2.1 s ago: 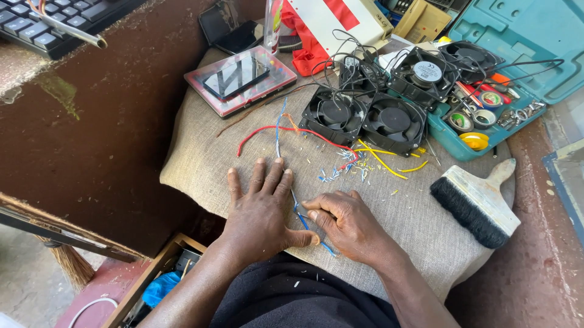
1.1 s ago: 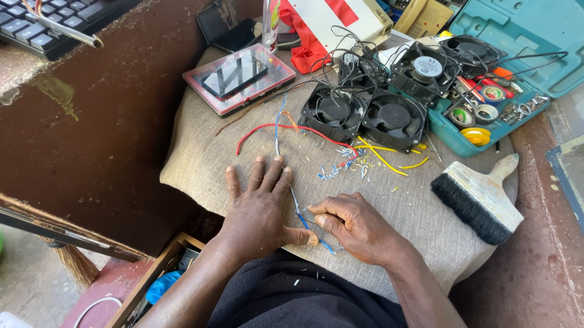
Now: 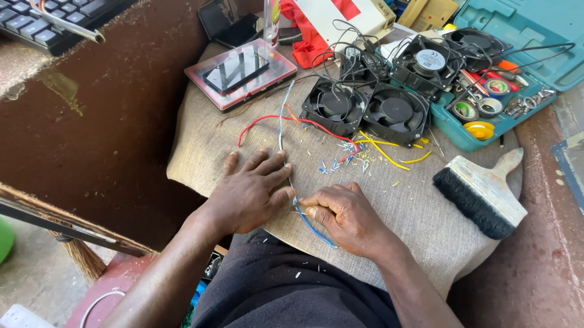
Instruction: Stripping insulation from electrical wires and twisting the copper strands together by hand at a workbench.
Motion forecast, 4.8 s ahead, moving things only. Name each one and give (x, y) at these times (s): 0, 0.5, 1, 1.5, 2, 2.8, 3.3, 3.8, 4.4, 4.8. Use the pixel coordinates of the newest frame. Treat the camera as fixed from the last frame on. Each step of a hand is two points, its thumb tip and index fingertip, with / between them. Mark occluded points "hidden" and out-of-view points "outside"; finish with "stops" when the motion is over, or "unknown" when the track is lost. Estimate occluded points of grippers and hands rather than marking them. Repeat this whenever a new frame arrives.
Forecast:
small razor blade: (300, 209) (303, 210) (313, 232) (300, 202) (298, 205) (303, 212) (305, 221) (300, 209) (301, 210) (313, 230)
right hand: (306, 205)/(301, 210) (310, 206)/(303, 214) (319, 223)/(316, 236) (309, 199)/(298, 198) (305, 203)/(296, 205) (312, 208)/(303, 208) (313, 218)/(305, 222) (307, 206)/(300, 210) (308, 206)/(305, 216) (325, 229)/(313, 228)

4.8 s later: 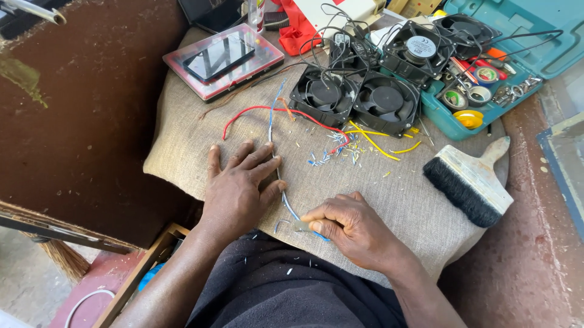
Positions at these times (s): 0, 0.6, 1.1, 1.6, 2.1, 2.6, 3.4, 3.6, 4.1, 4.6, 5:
small razor blade: (302, 225) (295, 217) (314, 239) (290, 207) (301, 220) (315, 236) (295, 208) (304, 218) (325, 236) (302, 222) (316, 199)
left hand: (285, 185)/(280, 161) (285, 184)/(280, 159) (285, 185)/(281, 159) (286, 184)/(278, 159) (285, 184)/(280, 160) (286, 186)/(281, 161) (286, 185)/(281, 160) (286, 185)/(280, 160) (285, 186)/(279, 160) (283, 169)/(280, 165) (310, 216)/(284, 181)
right hand: (314, 224)/(302, 223) (301, 212)/(298, 220) (321, 241)/(313, 238) (297, 202)/(295, 209) (307, 215)/(305, 225) (324, 239)/(315, 237) (300, 202)/(294, 210) (309, 212)/(305, 223) (336, 240)/(325, 235) (315, 227)/(306, 217) (326, 202)/(318, 194)

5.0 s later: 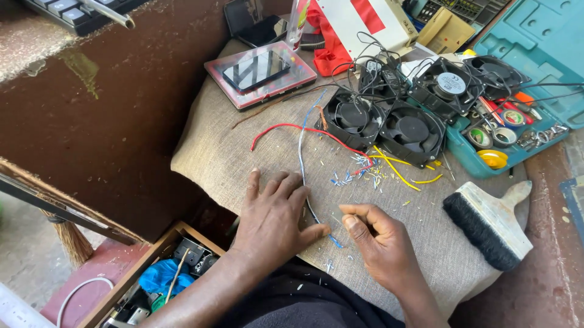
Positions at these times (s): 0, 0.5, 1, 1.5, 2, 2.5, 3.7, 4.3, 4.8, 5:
small razor blade: (338, 217) (311, 205) (312, 206) (321, 218) (314, 214) (319, 220) (336, 235) (329, 245) (322, 260) (341, 240)
left hand: (330, 232)/(307, 194) (325, 233)/(311, 187) (326, 234)/(310, 185) (328, 234)/(310, 186) (325, 244)/(311, 188) (311, 203)/(312, 190) (315, 222)/(313, 190) (321, 216)/(311, 201) (321, 229)/(315, 210) (322, 233)/(313, 215)
right hand: (348, 221)/(339, 211) (319, 209)/(311, 201) (320, 210)/(312, 202) (330, 220)/(320, 215) (322, 217)/(314, 213) (325, 216)/(318, 224) (344, 242)/(335, 226) (339, 254)/(327, 238) (328, 268)/(319, 251) (350, 251)/(341, 233)

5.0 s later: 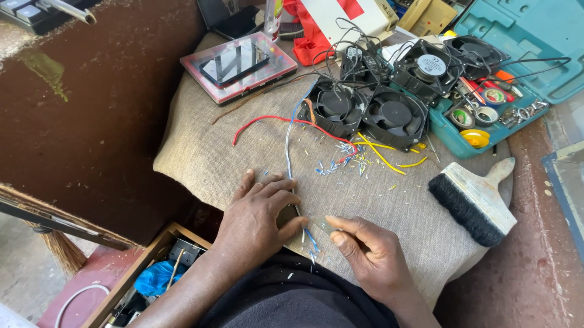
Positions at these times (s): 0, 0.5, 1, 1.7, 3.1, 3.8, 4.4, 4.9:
blue and white wire: (289, 164) (293, 161) (293, 157) (291, 156) (297, 143) stops
small razor blade: (327, 228) (317, 219) (306, 212) (306, 217) (310, 197) (311, 197) (318, 201) (316, 200)
left hand: (308, 222)/(299, 205) (311, 238)/(302, 190) (322, 229)/(303, 197) (315, 245)/(300, 186) (316, 219)/(301, 171) (315, 218)/(303, 169) (316, 221)/(306, 170) (317, 225)/(305, 171)
right hand: (335, 238)/(327, 221) (324, 222)/(312, 212) (319, 215)/(305, 205) (315, 223)/(305, 211) (320, 197)/(306, 195) (317, 193)/(306, 196) (326, 197)/(313, 202) (323, 194)/(311, 199)

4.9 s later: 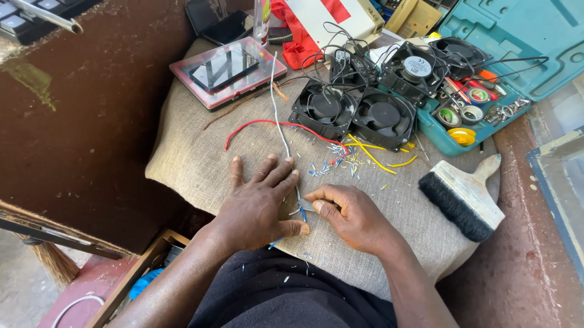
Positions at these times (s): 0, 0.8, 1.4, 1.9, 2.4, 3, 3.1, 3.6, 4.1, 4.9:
small razor blade: (308, 204) (305, 207) (303, 205) (313, 203) (302, 204) (302, 203) (303, 204) (309, 208) (319, 207) hidden
left hand: (310, 228)/(297, 175) (313, 230)/(299, 176) (309, 230)/(296, 176) (315, 239)/(296, 175) (320, 233)/(297, 176) (315, 232)/(296, 177) (314, 231)/(297, 176) (314, 231)/(299, 178) (312, 236)/(299, 180) (294, 209)/(297, 208)
right hand: (315, 197)/(303, 203) (318, 210)/(303, 209) (314, 200)/(300, 200) (322, 201)/(309, 198) (314, 198)/(300, 199) (311, 198)/(299, 199) (313, 198)/(301, 202) (318, 201)/(308, 211) (327, 201)/(312, 206) (293, 173)/(293, 161)

